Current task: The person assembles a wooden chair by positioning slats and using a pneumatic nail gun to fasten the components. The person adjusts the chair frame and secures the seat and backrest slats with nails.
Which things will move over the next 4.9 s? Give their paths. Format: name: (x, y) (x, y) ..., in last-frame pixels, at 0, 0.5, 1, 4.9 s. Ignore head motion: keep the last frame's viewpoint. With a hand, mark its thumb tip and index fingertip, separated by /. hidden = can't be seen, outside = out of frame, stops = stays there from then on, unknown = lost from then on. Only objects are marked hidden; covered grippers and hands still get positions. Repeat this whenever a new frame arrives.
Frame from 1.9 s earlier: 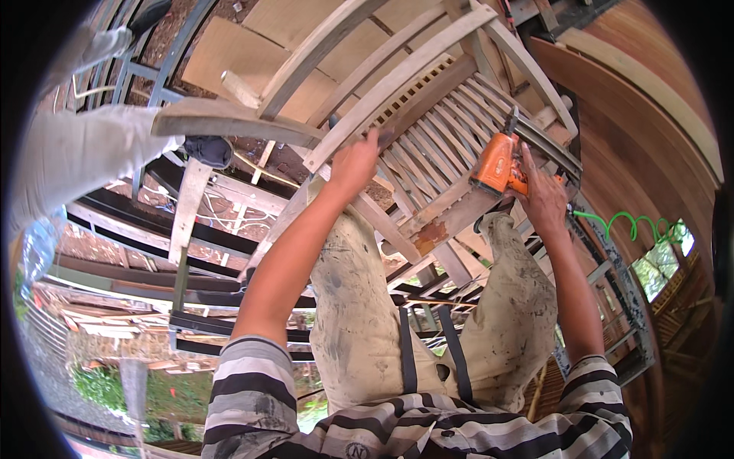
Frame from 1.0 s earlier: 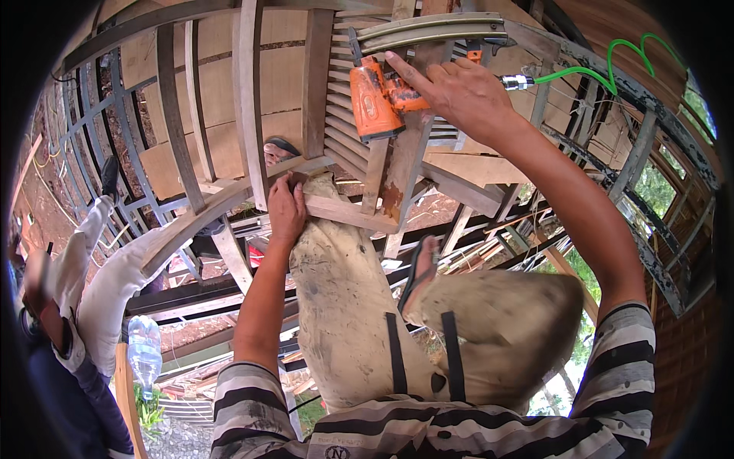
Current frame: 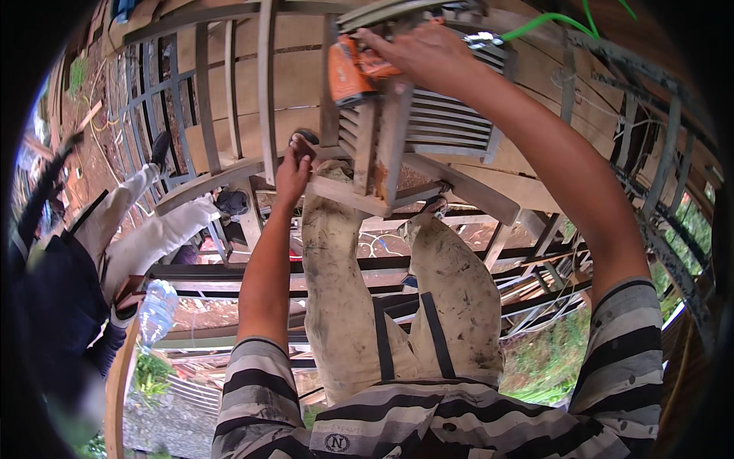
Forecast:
orange pneumatic nail gun: (353, 69) (495, 144) (567, 235) hidden
slatted wooden chair: (361, 109) (415, 86) stops
small brown wooden block: (303, 147) (266, 228) (411, 322) hidden
green coiled air hose: (568, 21) (629, 151) (641, 211) hidden
left hand: (307, 155)/(295, 146) (268, 228)/(263, 226) (415, 323)/(408, 318) unknown
right hand: (403, 77)/(366, 34) (525, 157)/(531, 115) (573, 238)/(589, 219) unknown

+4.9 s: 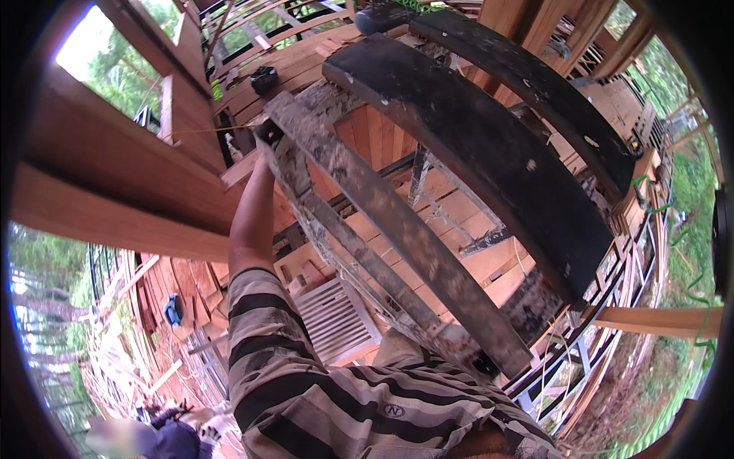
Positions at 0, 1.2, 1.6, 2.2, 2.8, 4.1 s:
orange pneumatic nail gun: hidden hidden hidden hidden (249, 364) (334, 382)
small brown wooden block: hidden hidden (218, 161) (337, 437) outside hidden
small clear glass cup: hidden hidden (238, 162) (349, 418) (460, 449) (492, 382)
left hand: (284, 121)/(285, 117) (328, 107)/(329, 104) (225, 181)/(226, 170) (354, 437)/(351, 438) outside (490, 406)/(492, 405)

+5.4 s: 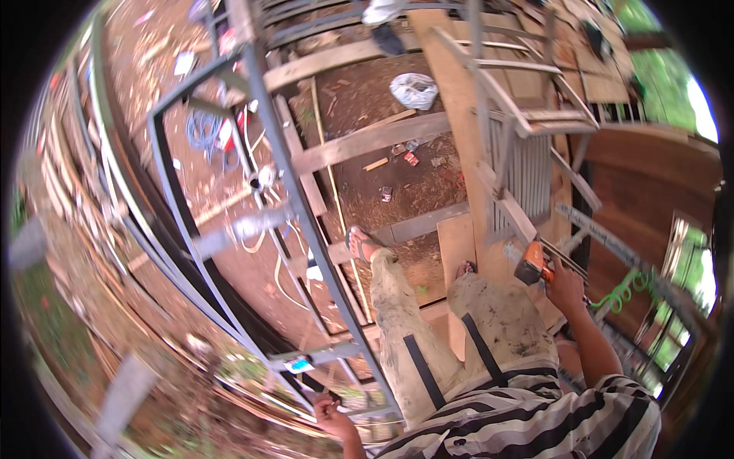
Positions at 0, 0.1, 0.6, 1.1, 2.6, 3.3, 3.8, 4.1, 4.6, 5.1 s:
orange pneumatic nail gun: (533, 263) (514, 263) (533, 283) (488, 261) (480, 216) (480, 217) (485, 216) (485, 215) (487, 216) (474, 224)
small brown wooden block: (329, 398) (301, 369) (389, 264) (413, 140) (456, 134) (461, 137) stops
green coiled air hose: (625, 290) (614, 287) (616, 301) (583, 302) (505, 253) (506, 251) (511, 250) (511, 248) (513, 250) (496, 253)
left hand: (327, 397)/(329, 397) (317, 381)/(320, 383) (389, 279)/(380, 275) (416, 144)/(411, 146) (452, 114)/(459, 123) (458, 118)/(463, 126) (460, 119)/(465, 125) (458, 119)/(463, 125) (458, 121)/(463, 127) (462, 120)/(468, 129)
right hand: (539, 278)/(542, 255) (536, 281)/(541, 257) (537, 307)/(551, 285) (489, 290)/(506, 262) (473, 208)/(464, 208) (471, 207)/(464, 206) (477, 206)/(468, 207) (477, 203)/(467, 205) (477, 206)/(467, 209) (466, 214)/(458, 212)

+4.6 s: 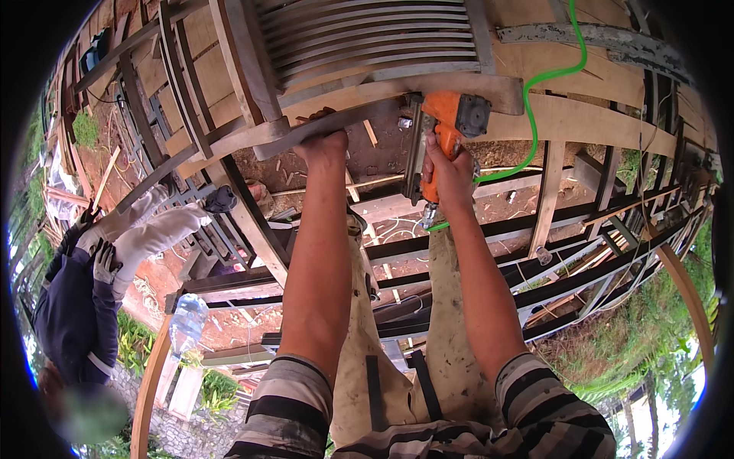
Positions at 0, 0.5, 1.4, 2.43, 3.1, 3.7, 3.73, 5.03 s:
orange pneumatic nail gun: (451, 115) (459, 137) (444, 132) (464, 136) (470, 136) (462, 135) (461, 134) (578, 167)
small brown wooden block: (320, 115) (317, 115) hidden hidden hidden hidden hidden (274, 195)
green coiled air hose: (530, 87) (522, 114) (500, 130) (504, 176) (508, 177) (505, 177) (505, 176) hidden
left hand: (289, 121)/(297, 115) (286, 119)/(297, 114) (280, 118)/(290, 113) (269, 107)/(274, 104) (270, 109)/(275, 106) (273, 108)/(277, 105) (273, 108)/(277, 105) (278, 207)/(277, 201)
right hand: (428, 137)/(430, 151) (437, 158)/(433, 158) (419, 151)/(418, 151) (449, 148)/(431, 148) (457, 145)/(435, 143) (442, 146)/(425, 147) (441, 145)/(424, 146) (513, 213)/(529, 182)

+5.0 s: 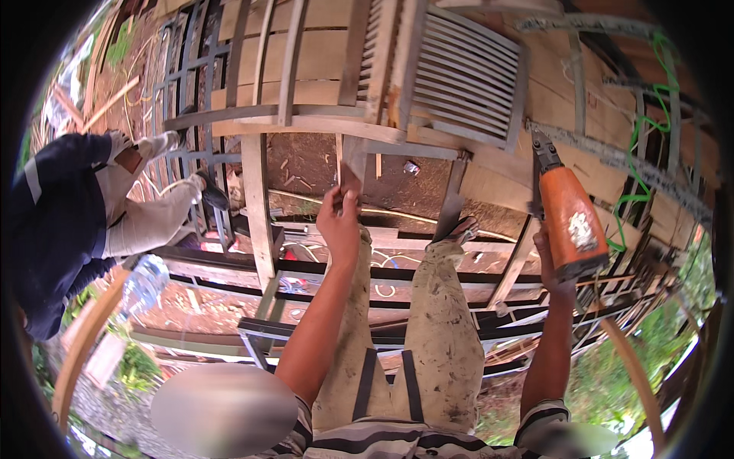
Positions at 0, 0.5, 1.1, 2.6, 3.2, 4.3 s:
orange pneumatic nail gun: (570, 218) (560, 151) (559, 101) (445, 37) (336, 65) (329, 89)
small brown wooden block: (350, 180) (380, 105) (388, 113) (394, 112) (395, 110) (397, 116)
green coiled air hose: (637, 161) (646, 86) (628, 60) outside outside outside
left hand: (352, 191)/(348, 186) (385, 120)/(378, 115) (399, 126)/(380, 114) (401, 128)/(391, 126) (403, 126)/(397, 126) (405, 132)/(389, 125)
right hand: (531, 237)/(542, 222) (535, 192)/(539, 180) (545, 140)/(551, 144) (455, 80)/(467, 78) (350, 74)/(386, 58) (340, 93)/(370, 62)

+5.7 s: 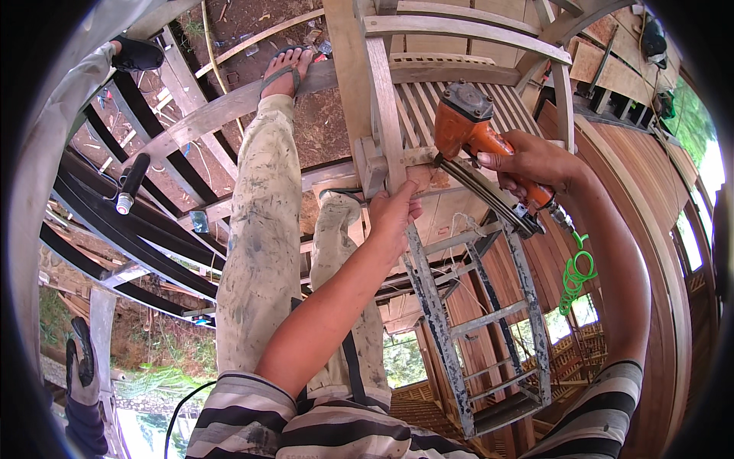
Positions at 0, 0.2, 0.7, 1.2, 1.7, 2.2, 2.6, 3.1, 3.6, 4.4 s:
orange pneumatic nail gun: (468, 126) (465, 126) (463, 125) (465, 124) (473, 128) (511, 132) (520, 143) (496, 250) (421, 205) (414, 216)
green coiled air hose: (577, 273) (576, 272) (577, 272) (579, 270) (576, 270) (580, 286) (571, 282) (544, 317) (508, 293) (488, 287)
left hand: (414, 180)/(408, 190) (415, 182)/(404, 189) (410, 202)/(411, 181) (409, 202)/(410, 182) (407, 199)/(387, 192) (397, 149)/(398, 164) (409, 167)/(406, 170) (401, 163)/(399, 173) (395, 159)/(386, 181) (376, 147)/(385, 163)
right hand: (476, 157)/(501, 173) (475, 160)/(497, 169) (472, 160)/(495, 168) (472, 162)/(500, 172) (483, 163)/(505, 178) (513, 170)/(526, 188) (519, 186)/(525, 202) (471, 269)/(481, 260) (416, 228)/(429, 216) (408, 234)/(420, 221)

